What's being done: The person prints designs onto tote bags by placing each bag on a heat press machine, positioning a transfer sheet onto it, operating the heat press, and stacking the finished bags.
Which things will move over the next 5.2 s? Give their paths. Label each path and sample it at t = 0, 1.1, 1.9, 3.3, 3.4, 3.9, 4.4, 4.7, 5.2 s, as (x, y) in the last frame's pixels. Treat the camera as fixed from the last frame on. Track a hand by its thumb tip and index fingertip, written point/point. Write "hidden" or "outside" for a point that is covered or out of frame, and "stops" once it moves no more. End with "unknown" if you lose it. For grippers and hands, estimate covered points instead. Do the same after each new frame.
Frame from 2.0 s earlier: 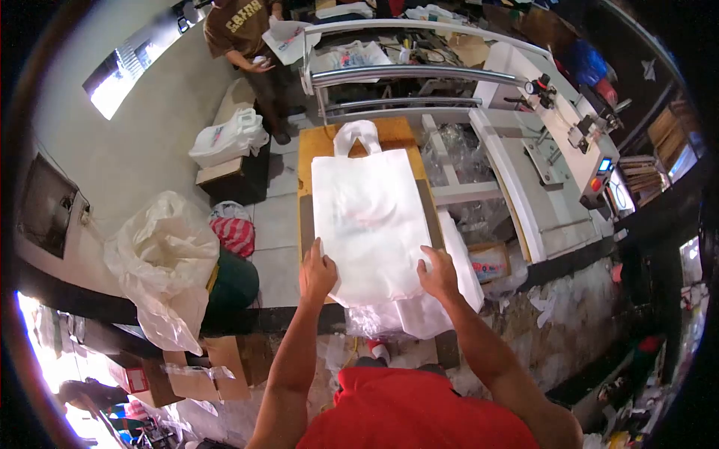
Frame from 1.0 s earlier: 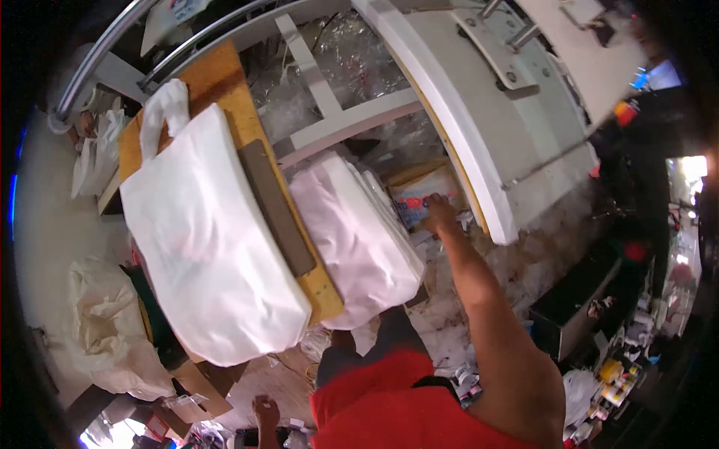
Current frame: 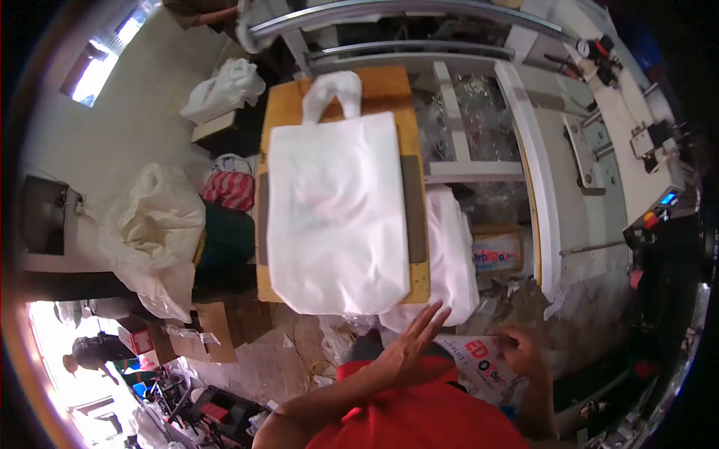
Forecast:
printed logo transfer sheet: (483, 365) (321, 210) (322, 208) (327, 209) stops
sliding heat press head: (584, 168) (584, 168) (584, 168) (584, 168) (587, 168) (588, 164) (590, 161) (593, 161) (575, 155)
left hand: (438, 355)/(443, 314) (283, 228)/(279, 216) (282, 228)/(278, 215) (276, 226)/(271, 212) stops
right hand: (498, 335)/(495, 327) (364, 222)/(367, 202) (366, 221)/(369, 201) (618, 245)/(633, 243) (628, 245)/(645, 241) (630, 238)/(638, 228) (630, 236)/(636, 225) (631, 235)/(636, 227) (614, 242)/(619, 239)

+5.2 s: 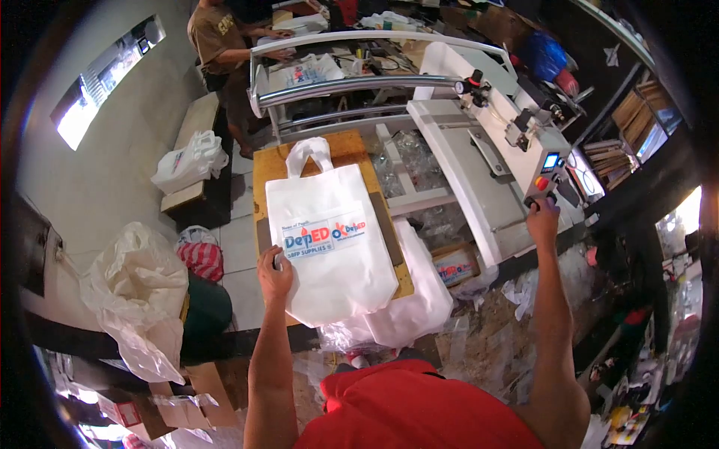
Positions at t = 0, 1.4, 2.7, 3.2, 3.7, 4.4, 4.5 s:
sliding heat press head: (489, 163) (326, 212) (312, 214) stops
white tote bag with logo: hidden (526, 199) (552, 276) (511, 441) hidden hidden hidden
left hand: (282, 257)/(279, 248) (263, 358)/(264, 358) (513, 306)/(500, 304) outside unknown
right hand: (533, 202)/(536, 200) (409, 269)/(404, 252) (538, 308)/(522, 297) (512, 327)/(504, 320) (470, 382)/(466, 376) (472, 372)/(467, 368) (479, 363)/(477, 356)

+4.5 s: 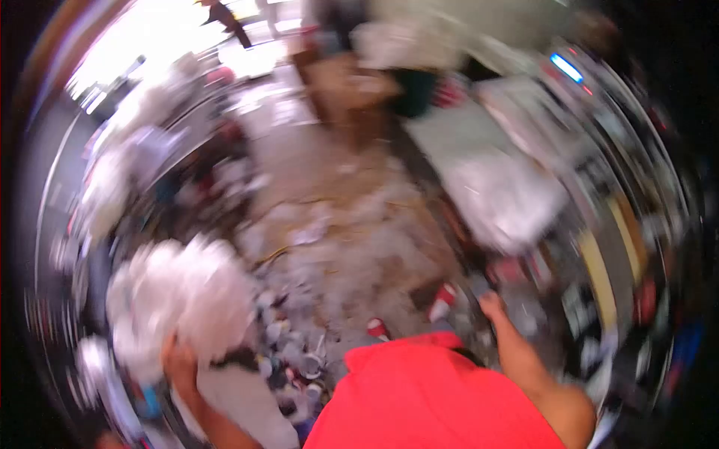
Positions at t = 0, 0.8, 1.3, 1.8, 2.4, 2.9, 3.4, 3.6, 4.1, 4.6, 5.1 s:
white tote bag: hidden (517, 204) (556, 220) (655, 223) (613, 264) stops
left hand: (189, 333)/(181, 327) (402, 300)/(391, 294) (550, 179)/(544, 170) (671, 174)/(668, 167) (603, 248)/(606, 237) (598, 248)/(600, 240) (597, 247)/(598, 240) (597, 247)/(598, 240) (573, 239)/(572, 236) (463, 267)/(462, 265) (506, 258)/(508, 250)
right hand: (478, 294)/(482, 294) (539, 221)/(546, 230) (598, 233)/(597, 236) (690, 258)/(689, 256) (619, 302)/(623, 300) (618, 307)/(622, 303) (618, 305)/(621, 303) (617, 306)/(621, 303) (596, 332)/(596, 334) (534, 255)/(542, 251) (548, 261)/(549, 259)

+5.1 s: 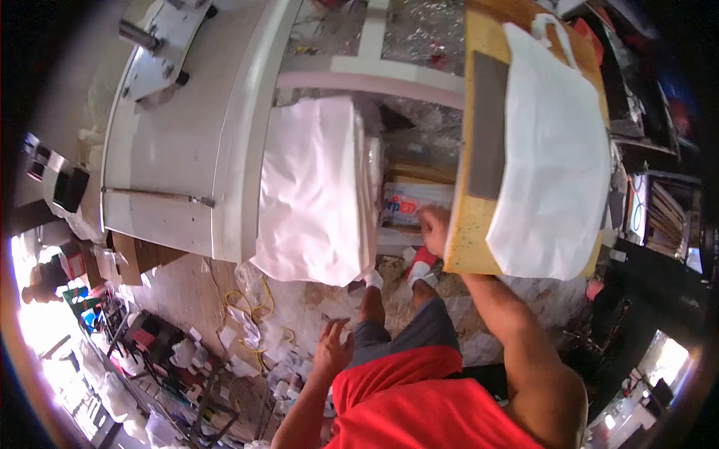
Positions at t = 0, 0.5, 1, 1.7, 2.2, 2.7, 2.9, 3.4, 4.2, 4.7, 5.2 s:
sliding heat press head: (174, 101) (174, 101) (174, 101) (174, 101) (174, 101) (174, 101) (174, 101) (157, 41) (338, 11) (569, 99) (609, 127)
printed logo transfer sheet: (413, 207) (532, 270) (546, 146) (546, 147) (546, 144) (551, 145) (551, 145) (551, 145) (551, 145) hidden hidden
left hand: (352, 334)/(346, 317) (530, 252)/(514, 240) (544, 136)/(527, 110) (542, 167)/(543, 150) (540, 168)/(541, 150) (531, 173)/(534, 157) (421, 266)/(439, 251) (86, 194)/(73, 177) (439, 231)/(400, 219) (639, 285)/(649, 273) (396, 346)/(401, 338)
right hand: (423, 225)/(423, 219) (605, 285)/(616, 253) (602, 192)/(613, 178) (596, 190)/(606, 175) (599, 191)/(607, 177) (596, 191)/(605, 177) (599, 190)/(608, 176) (601, 191)/(615, 176) (605, 191)/(619, 178) (660, 229)/(668, 216) (630, 273)/(649, 272)

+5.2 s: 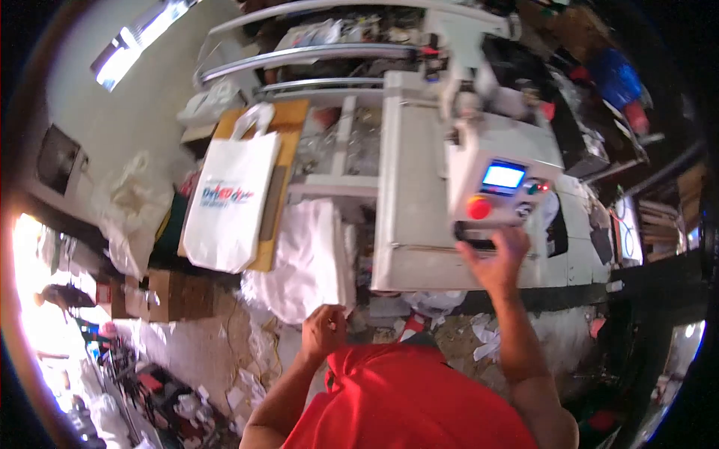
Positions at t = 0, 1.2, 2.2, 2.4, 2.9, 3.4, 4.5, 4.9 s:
white tote bag: (229, 200) (229, 200) (148, 366) (192, 440) outside hidden outside hidden
printed logo transfer sheet: (228, 195) (228, 195) (146, 352) (194, 441) hidden hidden hidden hidden
sliding heat press head: (466, 174) (438, 175) stops
left hand: (338, 311)/(340, 305) (192, 256)/(185, 255) (118, 368)/(108, 343) (170, 441)/(163, 425) unknown
right hand: (461, 243)/(488, 240) (445, 360)/(456, 351) (419, 360)/(425, 357) (419, 346)/(423, 343) (356, 374)/(360, 372) (294, 395)/(296, 390) (299, 327)/(302, 326) (314, 306)/(326, 310)

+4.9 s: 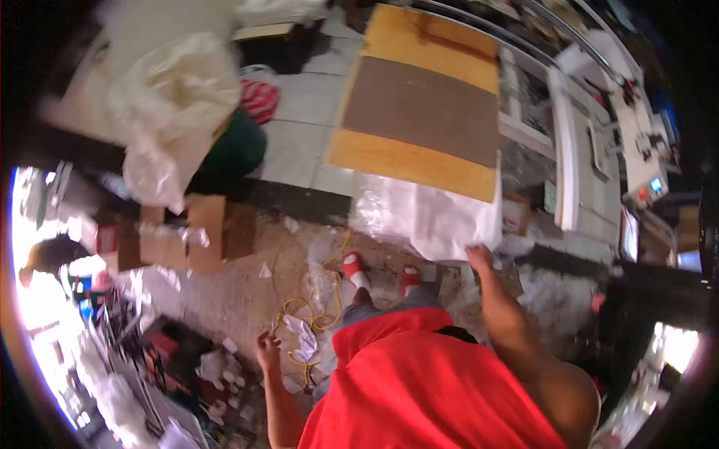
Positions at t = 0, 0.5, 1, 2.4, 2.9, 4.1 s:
white tote bag: (444, 219) (459, 224) (485, 251) (432, 110) (430, 110) (423, 93)
left hand: (271, 334)/(273, 331) (290, 324)/(287, 318) (445, 253)/(424, 239) (369, 132)/(372, 114) (362, 129)/(363, 115) (210, 125)/(217, 118)
right hand: (465, 242)/(472, 248) (491, 220)/(507, 222) (531, 266)/(543, 252) (482, 146)/(489, 136) (481, 144)/(490, 136) (382, 97)/(410, 92)

